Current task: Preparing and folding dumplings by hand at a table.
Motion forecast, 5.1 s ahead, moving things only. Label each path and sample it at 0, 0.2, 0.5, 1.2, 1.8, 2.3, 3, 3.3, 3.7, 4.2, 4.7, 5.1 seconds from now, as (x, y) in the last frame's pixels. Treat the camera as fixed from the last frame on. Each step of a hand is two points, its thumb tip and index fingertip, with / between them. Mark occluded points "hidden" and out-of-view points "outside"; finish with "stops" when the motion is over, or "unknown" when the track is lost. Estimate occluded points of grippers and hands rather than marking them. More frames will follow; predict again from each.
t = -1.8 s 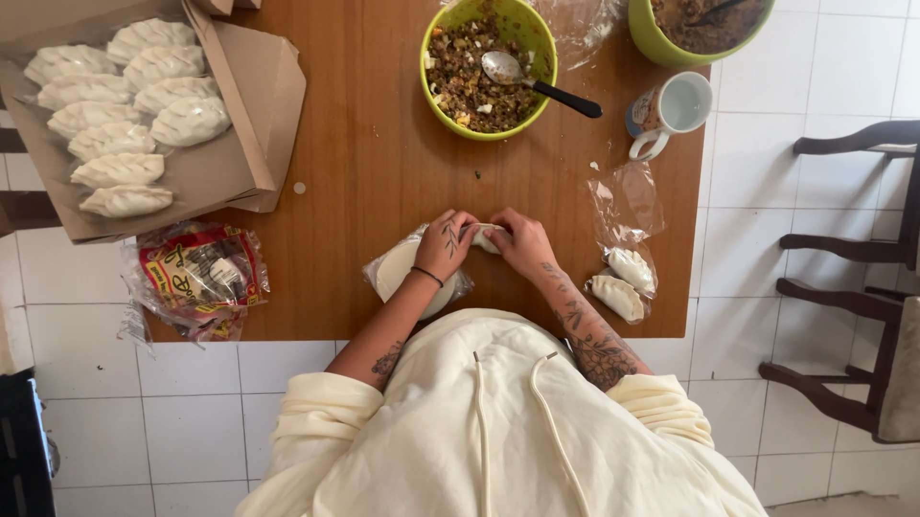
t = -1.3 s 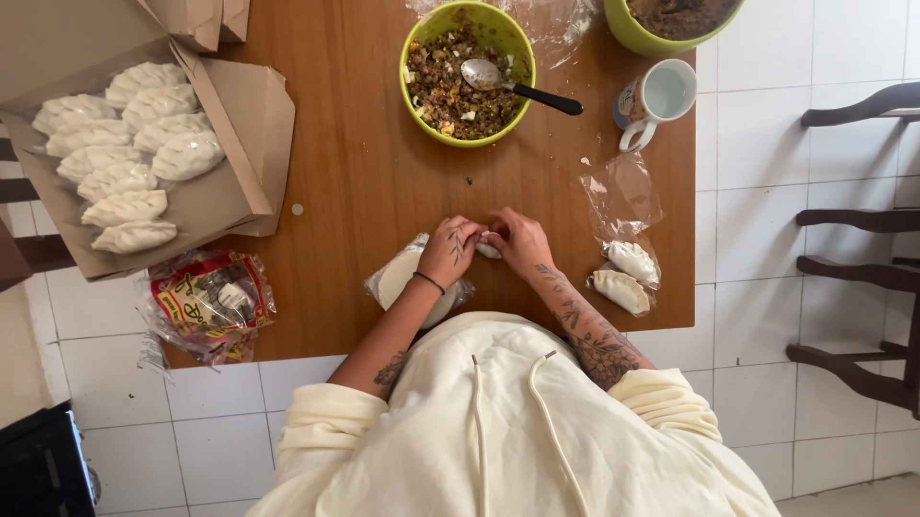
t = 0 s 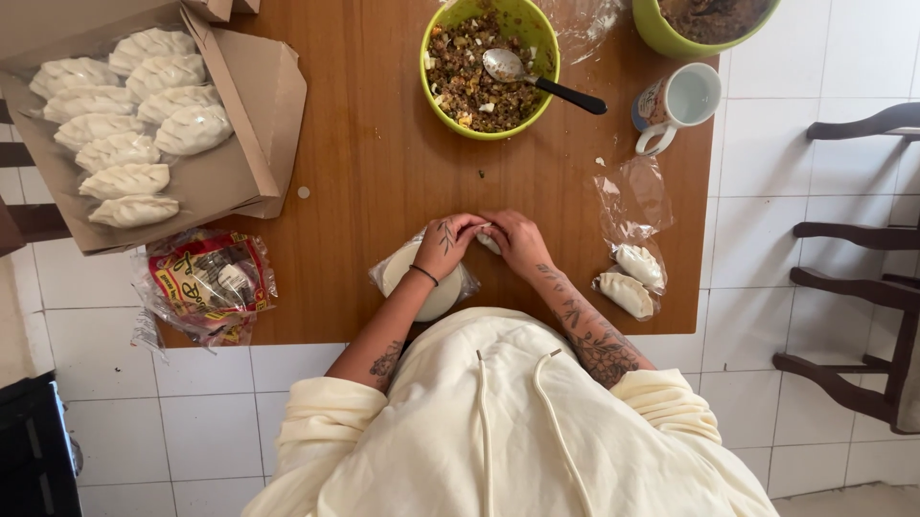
pleated dumpling: (489, 238) (492, 235) (505, 228) (579, 252) (681, 277) (598, 237) (549, 218) (534, 218) (529, 229) (528, 230) (525, 222) (532, 224)
clear plastic sheet: (634, 197) (634, 197) (634, 197) (634, 197) (641, 188) (547, 222) (563, 213) (562, 215) (555, 219) (553, 221) (532, 217) (536, 219)
left hand: (478, 227)/(481, 219) (476, 226)/(462, 200) (509, 245)/(498, 212) (559, 239)/(552, 207) (608, 191)/(597, 195) (531, 222)/(509, 222) (511, 218)/(514, 211) (510, 215)/(517, 212) (524, 224)/(513, 214) (535, 232)/(513, 216) (530, 232)/(518, 215) (517, 219)/(521, 221)
right hand: (485, 229)/(484, 213) (490, 222)/(488, 216) (513, 198)/(495, 196) (584, 247)/(573, 235) (694, 273)/(676, 261) (598, 242)/(591, 225) (542, 236)/(563, 205) (528, 238)/(556, 203) (579, 230)/(605, 215) (564, 228)/(568, 223) (538, 236)/(541, 232) (506, 263)/(527, 224)

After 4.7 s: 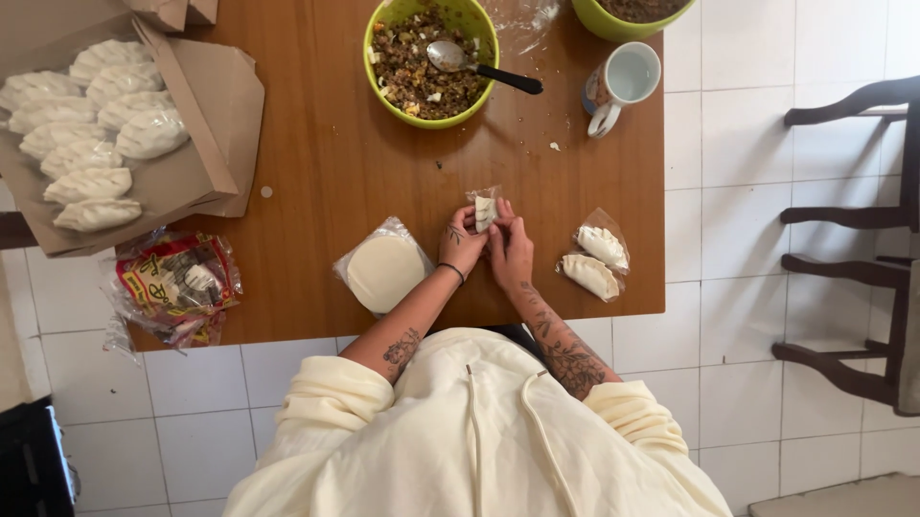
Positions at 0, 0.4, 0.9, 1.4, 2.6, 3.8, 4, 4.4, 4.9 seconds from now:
pleated dumpling: (484, 214) (492, 215) (494, 230) (503, 216) (172, 151) (151, 151) stops
clear plastic sheet: (484, 205) (490, 207) (491, 225) (499, 214) (124, 150) hidden hidden hidden hidden
round dough wrapper: (385, 271) (385, 271) (385, 271) (385, 271) (385, 271) (385, 271) (417, 264) (414, 258) (373, 269)
left hand: (493, 225)/(482, 209) (478, 211)/(485, 214) (496, 213)/(475, 221) (478, 207)/(461, 200) (166, 169)/(158, 135) (343, 251)/(344, 237) (397, 274)/(402, 256) (424, 286)/(410, 244) (383, 296)/(350, 257)
right hand: (494, 225)/(497, 221) (468, 255)/(485, 215) (494, 278)/(506, 252) (507, 227)/(515, 213) (301, 240)/(292, 217) (432, 264)/(443, 260) (443, 256)/(449, 257) (431, 263)/(435, 262) (385, 268)/(383, 273)

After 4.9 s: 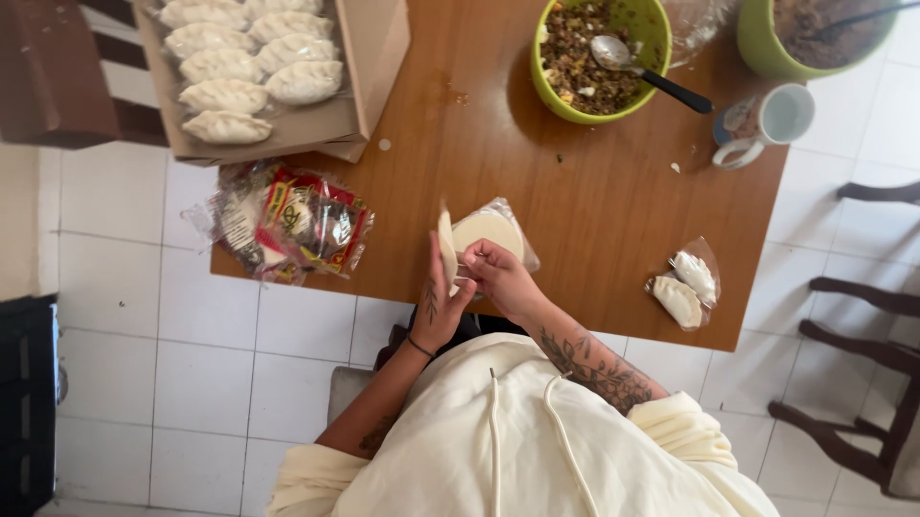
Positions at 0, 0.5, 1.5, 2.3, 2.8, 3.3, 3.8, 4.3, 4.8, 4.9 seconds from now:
round dough wrapper: (447, 251) (456, 232) (500, 220) (514, 214) (502, 209) (482, 196) (484, 200) (557, 229) (528, 228) (525, 225)
clear plastic sheet: hidden hidden hidden (553, 210) (529, 213) (552, 228) (585, 263) (590, 271) (598, 282) (598, 282)
left hand: (470, 281)/(438, 235) (466, 261)/(440, 216) (515, 248)/(496, 192) (522, 230)/(515, 202) (503, 222)/(503, 198) (448, 178)/(472, 173) (471, 184)/(486, 194) (589, 268)/(594, 237) (510, 190)/(539, 182) (520, 197)/(553, 190)
right hand: (471, 253)/(466, 258) (482, 241)/(478, 247) (521, 225)/(507, 223) (524, 222)/(517, 221) (524, 221)/(519, 220) (584, 241)/(582, 238) (620, 269)/(628, 239) (622, 212)/(574, 209) (596, 203)/(544, 201) (584, 201)/(536, 198)

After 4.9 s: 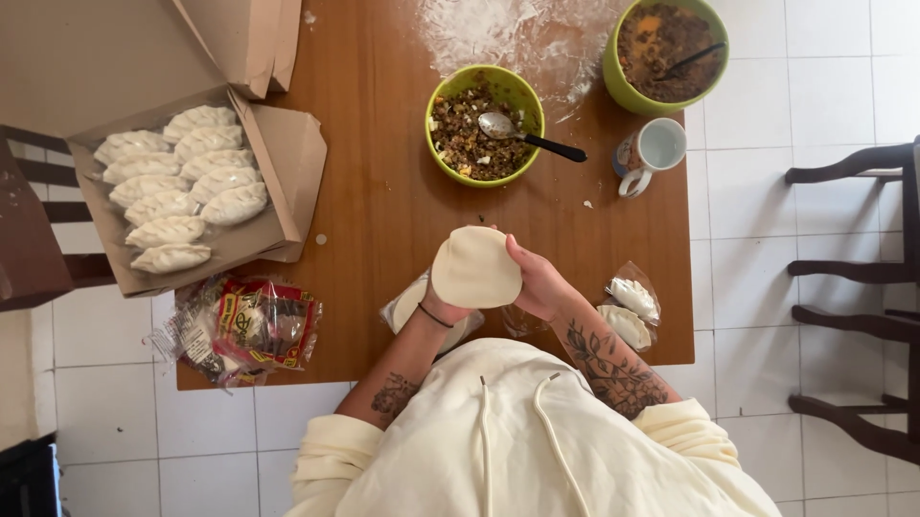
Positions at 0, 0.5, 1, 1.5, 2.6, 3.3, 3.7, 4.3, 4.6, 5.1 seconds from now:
round dough wrapper: (476, 267) (466, 286) (464, 273) (461, 261) (460, 252) (445, 256) (444, 249) (442, 241) (440, 241) (434, 234)
metal spoon with black handle: (532, 139) (532, 139) (532, 139) (532, 139) (532, 139) (538, 134) (529, 102) (542, 116) (546, 118) (557, 121)
left hand: (461, 243)/(489, 231) (439, 235)/(480, 219) (436, 234)/(484, 219) (424, 226)/(477, 211) (437, 227)/(478, 215) (421, 233)/(452, 216) (418, 227)/(450, 213) (419, 218)/(449, 203) (419, 219)/(446, 202) (414, 212)/(445, 195)
right hand: (514, 235)/(475, 241) (502, 244)/(460, 248) (486, 246)/(456, 240) (476, 265)/(488, 236) (438, 302)/(444, 277) (561, 142)/(557, 134) (546, 141)/(543, 128) (574, 118)/(567, 122) (586, 119)/(579, 120) (602, 127)/(591, 124)

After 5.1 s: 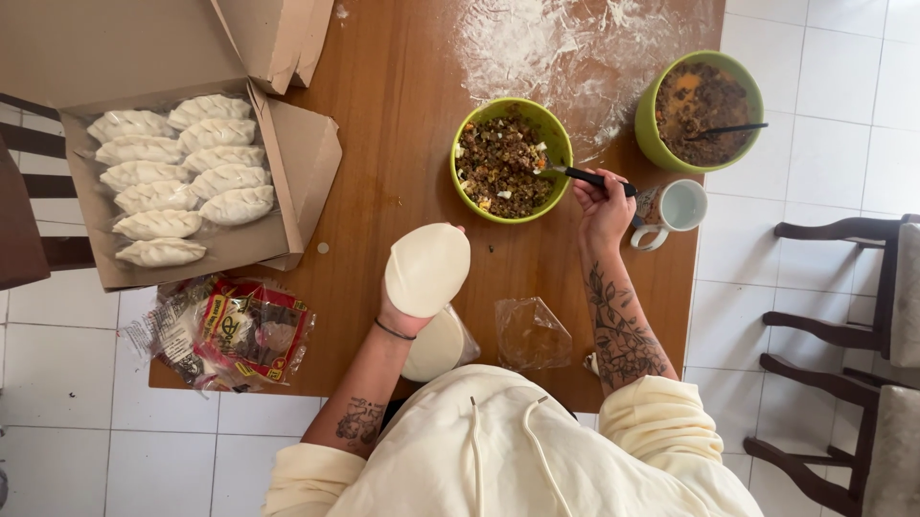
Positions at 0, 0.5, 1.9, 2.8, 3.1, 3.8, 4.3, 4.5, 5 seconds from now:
round dough wrapper: (427, 269) (439, 230) (465, 228) (433, 228) (428, 225) (430, 225) (455, 224) (463, 220) (467, 227)
metal spoon with black handle: (572, 172) (572, 182) (499, 281) (569, 190) (559, 175) (567, 184) (538, 223) (496, 265) (515, 269)
left hand: (408, 243)/(443, 228) (423, 204)/(449, 188) (442, 193)/(470, 180) (403, 193)/(435, 182) (398, 192)/(431, 179) (403, 192)/(435, 183) (493, 219)/(463, 185) (443, 187)/(468, 175) (447, 191)/(472, 181)
right hand: (613, 176)/(602, 171) (618, 187)/(604, 183) (521, 307)/(541, 308) (590, 186)/(597, 185) (567, 159)/(571, 163) (614, 169)/(611, 173) (593, 229)/(597, 228) (514, 300)/(527, 297) (537, 306)/(548, 292)

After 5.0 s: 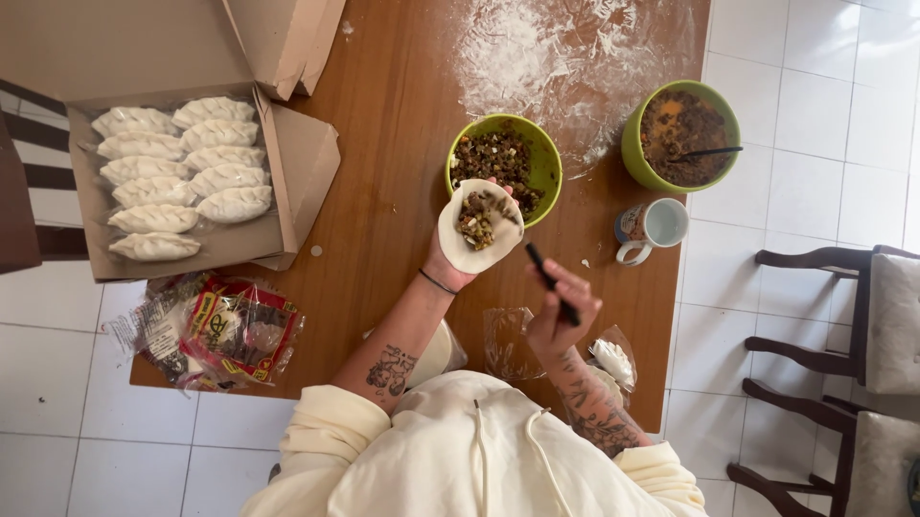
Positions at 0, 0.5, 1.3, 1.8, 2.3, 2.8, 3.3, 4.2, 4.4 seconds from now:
round dough wrapper: (480, 225) (480, 227) (477, 235) (477, 239) (500, 253) (513, 275) (499, 275) (496, 304) (493, 307)
metal spoon with black handle: (532, 253) (531, 245) (568, 209) (539, 198) stops
left hand: (463, 190)/(487, 182) (467, 196)/(492, 189) (463, 193)/(488, 189) (468, 200)/(493, 191) (489, 213)/(522, 211) (525, 247)/(546, 237) (490, 238)/(522, 234) (488, 269)/(520, 269) (488, 271)/(516, 276)
right hand: (548, 296)/(559, 283) (565, 279)/(570, 269) (590, 209)/(589, 211) (610, 223)/(633, 202) (618, 207)/(623, 211) (543, 282)/(520, 239) (518, 325)/(533, 268) (544, 326)/(541, 284) (531, 325)/(523, 288)

